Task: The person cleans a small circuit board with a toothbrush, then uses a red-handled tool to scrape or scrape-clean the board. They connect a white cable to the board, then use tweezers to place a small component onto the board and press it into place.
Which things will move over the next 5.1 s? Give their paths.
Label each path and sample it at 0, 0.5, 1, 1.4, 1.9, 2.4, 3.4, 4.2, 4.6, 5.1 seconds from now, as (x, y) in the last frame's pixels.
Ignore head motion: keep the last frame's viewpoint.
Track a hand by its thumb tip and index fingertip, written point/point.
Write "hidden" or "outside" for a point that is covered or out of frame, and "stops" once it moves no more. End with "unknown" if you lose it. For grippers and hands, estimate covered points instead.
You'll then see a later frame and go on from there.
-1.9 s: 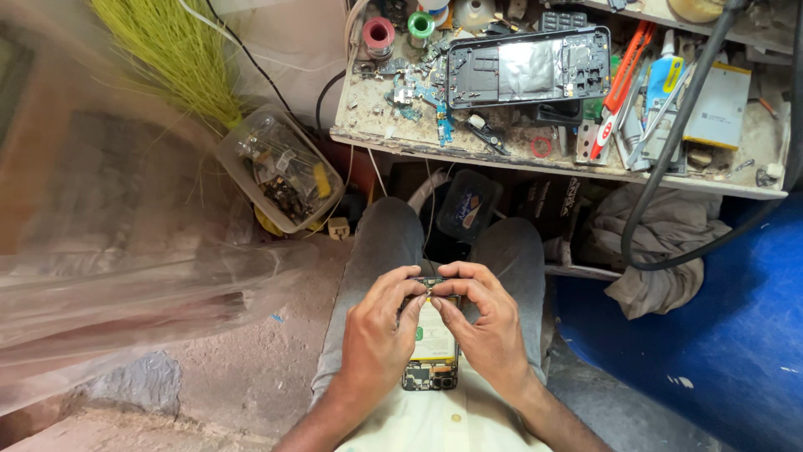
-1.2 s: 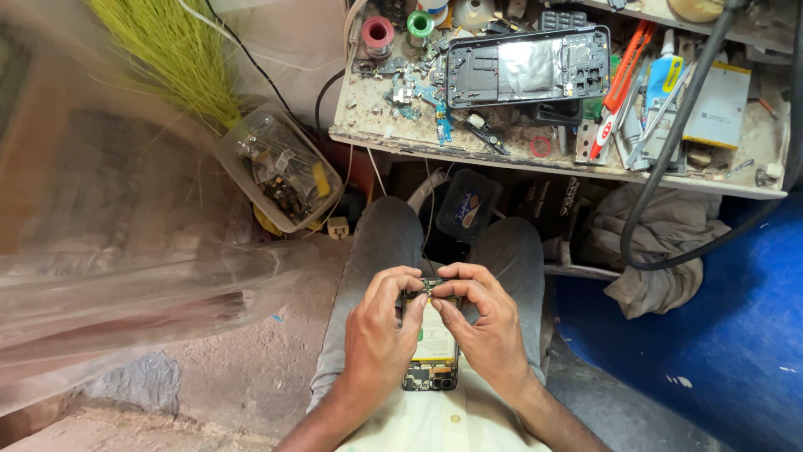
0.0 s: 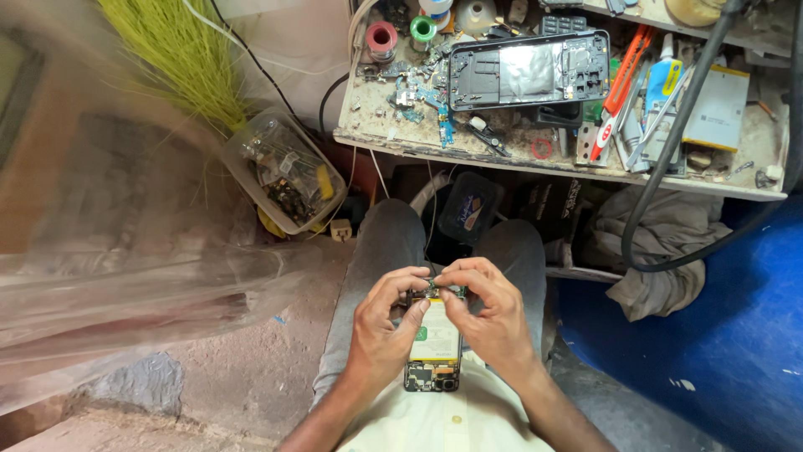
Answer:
opened smartphone with exposed battery and circuit boards: (434, 335) (432, 334) (431, 334) (432, 334) (431, 334) (432, 334) (435, 333) (416, 377) (419, 386) (415, 387)
left hand: (425, 303)/(420, 286) (424, 303)/(408, 279) (424, 304)/(425, 292) (425, 302)/(425, 288) (426, 305)/(428, 292) (427, 295)/(426, 292) (431, 299)/(419, 271) (446, 334)/(461, 302) (446, 350)/(457, 309) (442, 358)/(458, 311)
right hand: (445, 295)/(440, 281) (453, 299)/(429, 287) (454, 296)/(444, 284) (454, 306)/(434, 295) (447, 291)/(443, 281) (435, 300)/(437, 285) (441, 293)/(441, 278) (468, 346)/(464, 325) (467, 349)/(467, 333) (471, 366)/(468, 353)

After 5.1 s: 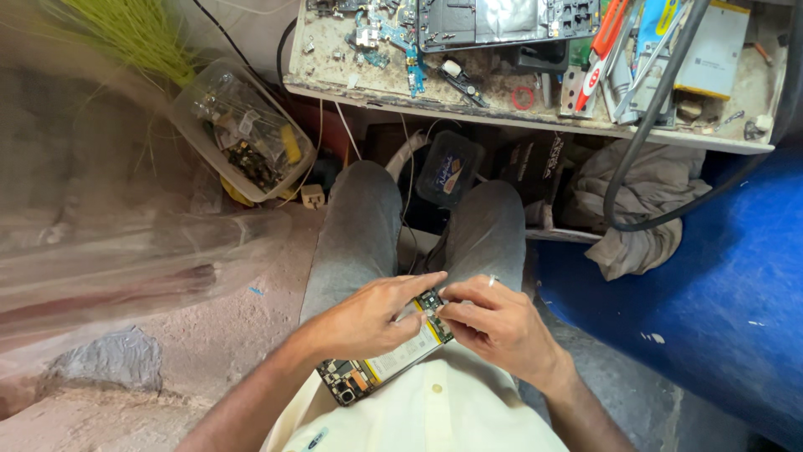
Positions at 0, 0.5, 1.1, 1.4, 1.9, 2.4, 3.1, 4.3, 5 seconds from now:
left hand: (418, 317)/(434, 270) (421, 318)/(434, 270) (424, 318)/(434, 282) (428, 318)/(433, 281) (431, 322)/(434, 284) (433, 324)/(437, 277) (430, 321)/(432, 271) (430, 330)/(436, 281) (427, 328)/(430, 275)

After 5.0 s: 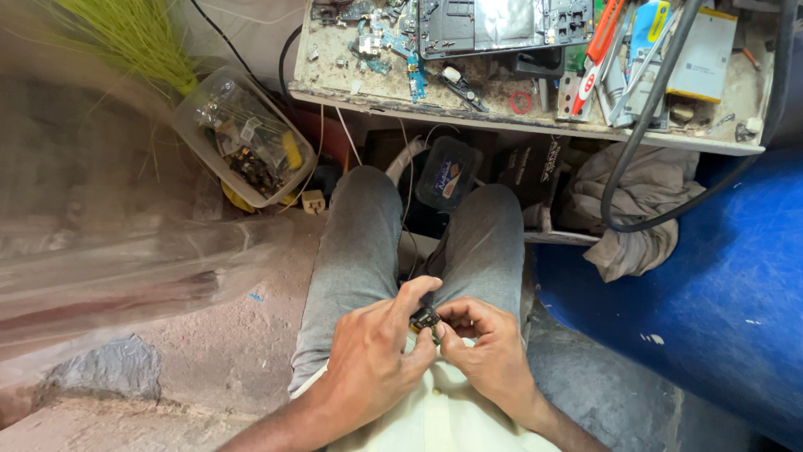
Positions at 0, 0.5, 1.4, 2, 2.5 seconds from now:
left hand: (427, 332)/(430, 280) (429, 333)/(434, 281) (424, 320)/(423, 266) (421, 325)/(419, 269) (419, 319)/(415, 269)

